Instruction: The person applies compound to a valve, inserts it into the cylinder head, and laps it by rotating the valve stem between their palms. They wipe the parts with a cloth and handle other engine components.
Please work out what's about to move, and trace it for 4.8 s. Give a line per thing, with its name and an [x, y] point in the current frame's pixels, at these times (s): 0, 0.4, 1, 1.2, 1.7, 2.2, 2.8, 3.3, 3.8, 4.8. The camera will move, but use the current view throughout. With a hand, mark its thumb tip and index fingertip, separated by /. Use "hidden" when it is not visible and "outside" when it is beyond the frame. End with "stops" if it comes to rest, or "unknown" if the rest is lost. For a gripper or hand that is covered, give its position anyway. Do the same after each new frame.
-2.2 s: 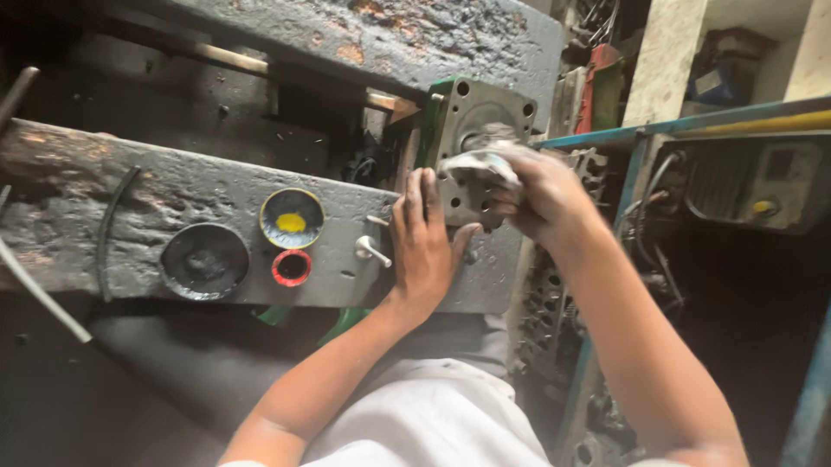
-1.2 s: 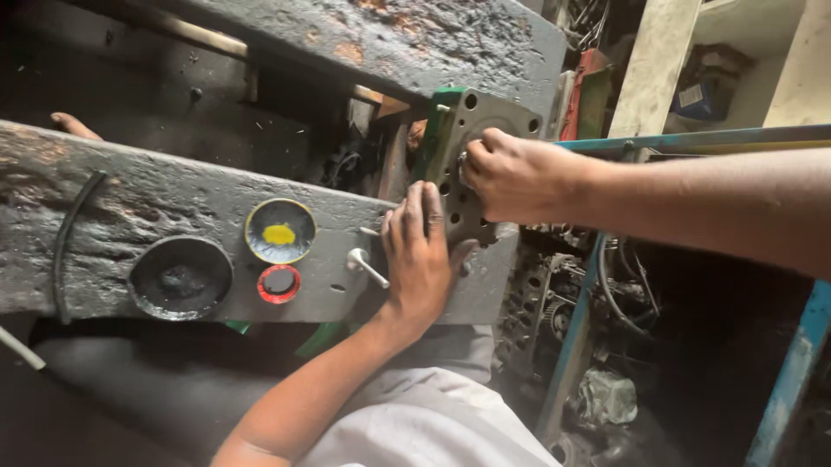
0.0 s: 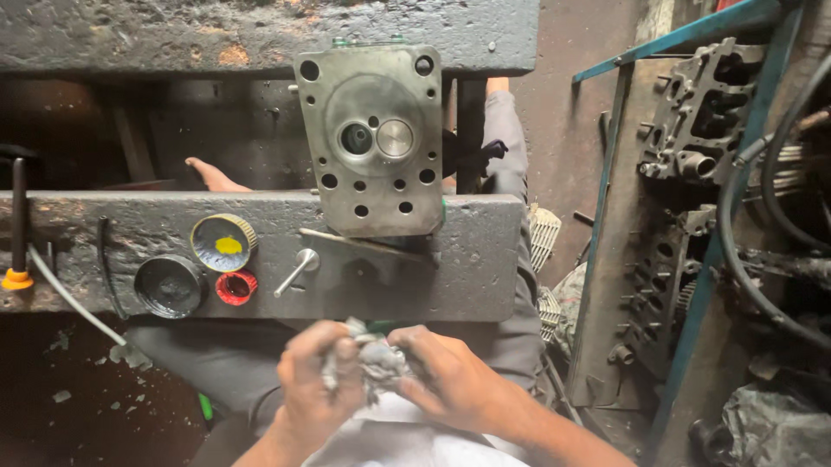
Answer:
dirty gray cloth: [371, 361] [396, 383] [347, 434] [363, 435] outside outside outside outside outside [329, 333]
silver engine valve: [297, 271] [297, 271] [297, 271] [297, 271] [334, 371] [310, 409] [319, 441] [308, 429] [290, 399] [162, 431]
left hand: [351, 344]/[330, 332] [321, 412]/[314, 384] [279, 428]/[286, 394] [278, 394]/[240, 371] [251, 466]/[259, 459] outside outside outside outside outside
right hand: [397, 382]/[394, 350] [427, 395]/[425, 364] outside/[372, 437] [395, 459]/[381, 430] outside outside outside outside/[298, 465] outside/[281, 449] [205, 327]/[168, 321]

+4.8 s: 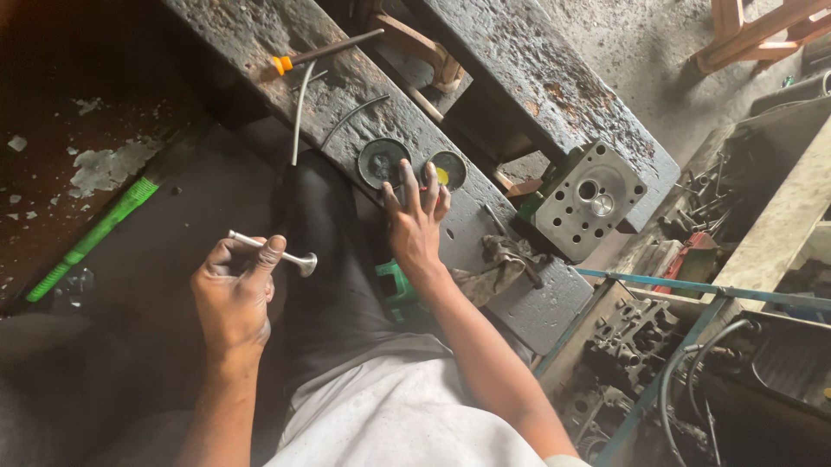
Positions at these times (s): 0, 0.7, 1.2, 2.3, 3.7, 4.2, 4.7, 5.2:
dirty gray cloth: [499, 266] [499, 266] [499, 266] [499, 266] [499, 266] [499, 266] [500, 278] [483, 272]
silver engine valve: [275, 252] [286, 244] [381, 240] [302, 255] [486, 309] [487, 310] [428, 272] [425, 271]
left hand: [281, 242]/[266, 249] [287, 234]/[278, 234] [379, 246]/[380, 218] [321, 252]/[297, 244] [486, 315]/[499, 300] [491, 318]/[492, 307] [434, 276]/[435, 254] [431, 274]/[434, 256]
right hand: [395, 210]/[386, 186] [376, 221]/[389, 185] [476, 273]/[444, 246] [382, 226]/[394, 193] [484, 349]/[501, 320] [491, 351]/[504, 325] [471, 288]/[507, 262] [471, 276]/[486, 269]

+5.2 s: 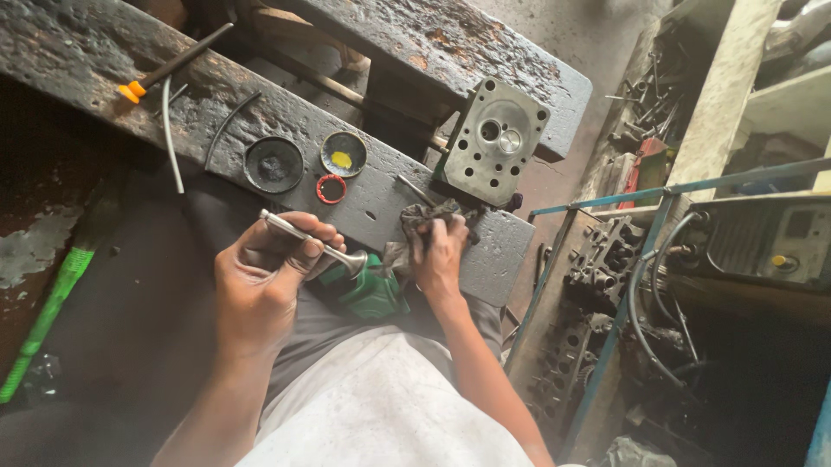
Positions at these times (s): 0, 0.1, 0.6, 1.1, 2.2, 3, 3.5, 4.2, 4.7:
silver engine valve: [314, 241] [320, 241] [362, 245] [385, 264] [391, 262] [482, 203] [507, 137] [502, 134] [496, 133]
left hand: [319, 243]/[318, 224] [322, 243]/[323, 226] [367, 256]/[360, 236] [402, 269]/[403, 257] [403, 255]/[410, 241] [444, 206]/[445, 190] [192, 196]/[194, 195] [184, 201]/[188, 198] [183, 203]/[186, 199]
right hand: [413, 235]/[425, 223] [413, 236]/[429, 214] [420, 262]/[418, 235] [430, 294]/[424, 267] [429, 284]/[422, 260] [514, 182]/[574, 157] [514, 124]/[551, 109] [495, 120]/[525, 100] [496, 125]/[535, 91]

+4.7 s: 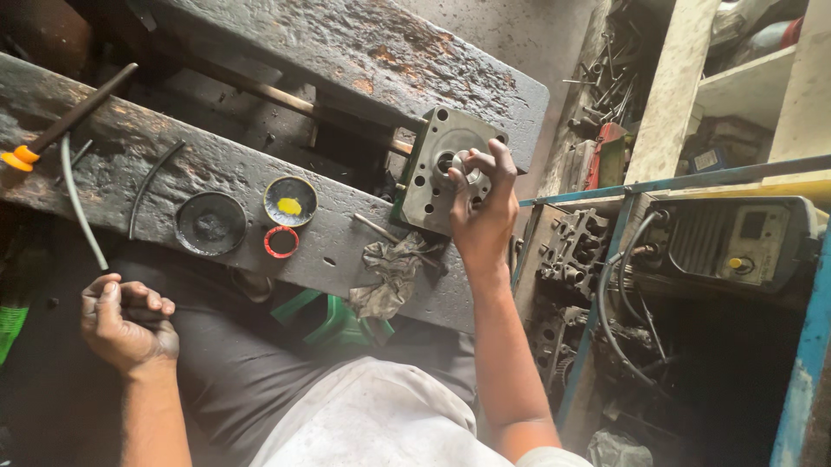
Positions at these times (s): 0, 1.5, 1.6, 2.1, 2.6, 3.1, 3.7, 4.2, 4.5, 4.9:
dirty gray cloth: [388, 274] [388, 274] [388, 274] [402, 269] [473, 184] [457, 222] [387, 286] [387, 297] [383, 304] [383, 304]
thin lapping stick with black tip: [399, 241] [399, 241] [399, 241] [438, 282] [548, 342] [559, 342] [484, 168] [483, 166] [477, 171] [482, 166]
left hand: [113, 290]/[116, 285] [147, 288]/[147, 280] [229, 300]/[226, 287] [383, 285]/[386, 270] [460, 193]/[470, 175] [462, 220]/[450, 214] [389, 295]/[382, 272] [395, 283]/[376, 283] [409, 236]/[394, 206] [511, 147]/[512, 86]
right hand: [456, 173]/[495, 144] [411, 296]/[422, 282] [428, 294]/[439, 277] [477, 314]/[482, 283] [544, 338]/[555, 332] [534, 318]/[541, 311] [464, 183]/[461, 175] [449, 176]/[460, 165] [463, 182]/[470, 150] [538, 84]/[498, 61]

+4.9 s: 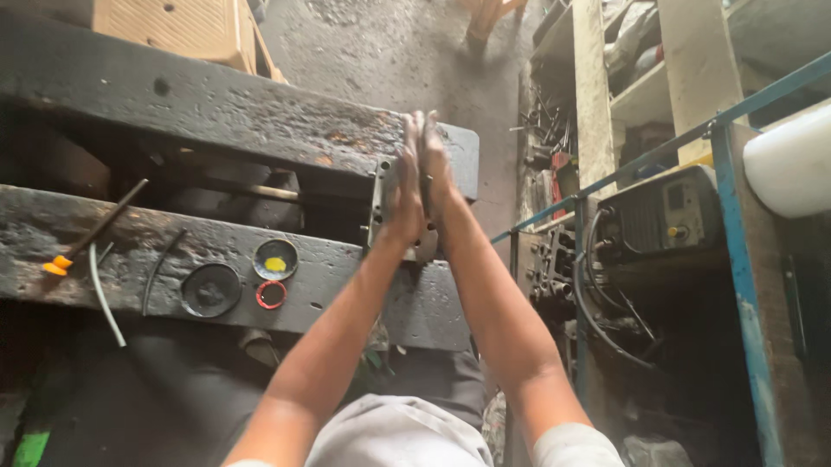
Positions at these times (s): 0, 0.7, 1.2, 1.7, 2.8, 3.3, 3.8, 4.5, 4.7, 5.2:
silver engine valve: hidden hidden hidden [424, 162] [348, 277] [337, 262] stops
thin lapping stick with black tip: [417, 186] [419, 176] [427, 204] [566, 146] [380, 272] [380, 264] stops
left hand: [406, 153]/[406, 118] [405, 108]/[412, 77] [409, 242]/[406, 198] [369, 290]/[360, 276] [355, 275]/[350, 263] [374, 305]/[361, 274] [385, 410]/[386, 396] [319, 362]/[315, 346] [307, 354]/[300, 336] [316, 367]/[298, 351]
right hand: [433, 116]/[408, 109] [430, 172]/[421, 158] [471, 119]/[470, 105] [513, 157]/[509, 157] [404, 289]/[410, 284] [548, 400]/[547, 407] outside outside outside outside

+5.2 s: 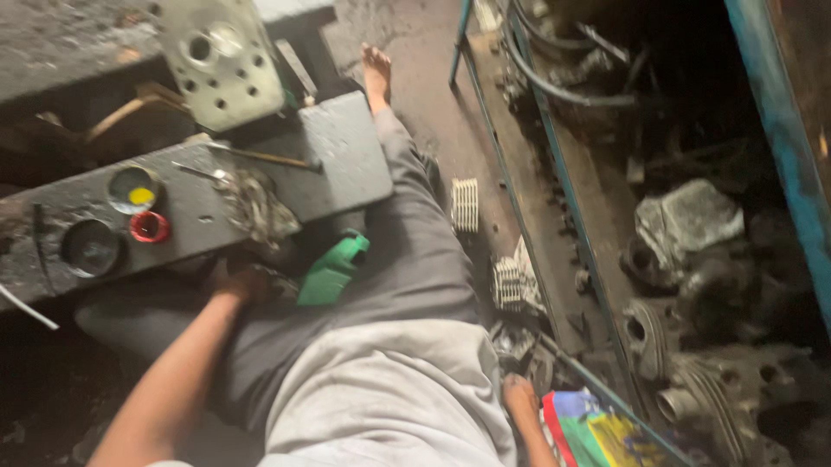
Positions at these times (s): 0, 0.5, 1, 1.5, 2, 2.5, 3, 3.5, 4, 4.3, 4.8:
silver engine valve: [201, 171] [201, 171] [201, 171] [201, 171] [201, 171] [189, 201] [113, 341] [152, 372] [153, 368] [148, 367] [158, 357]
finned cylinder head with intake pipe: [490, 334] [489, 260] outside outside outside stops
left hand: [283, 288]/[266, 282] [281, 282]/[266, 301] [267, 280]/[264, 288] [223, 260]/[226, 273] [234, 301]/[236, 292] [157, 200]/[128, 187] [14, 382]/[8, 374] [40, 424]/[51, 405] [47, 416]/[56, 397] [68, 403]/[63, 391] [80, 390]/[80, 377]
right hand: [503, 358]/[503, 364] [530, 279]/[546, 264] [43, 32]/[60, 65] outside outside [261, 230]/[261, 231] [171, 224]/[108, 192] [158, 222]/[89, 198] [160, 222]/[97, 199] [165, 224]/[105, 202] [164, 224]/[103, 205]

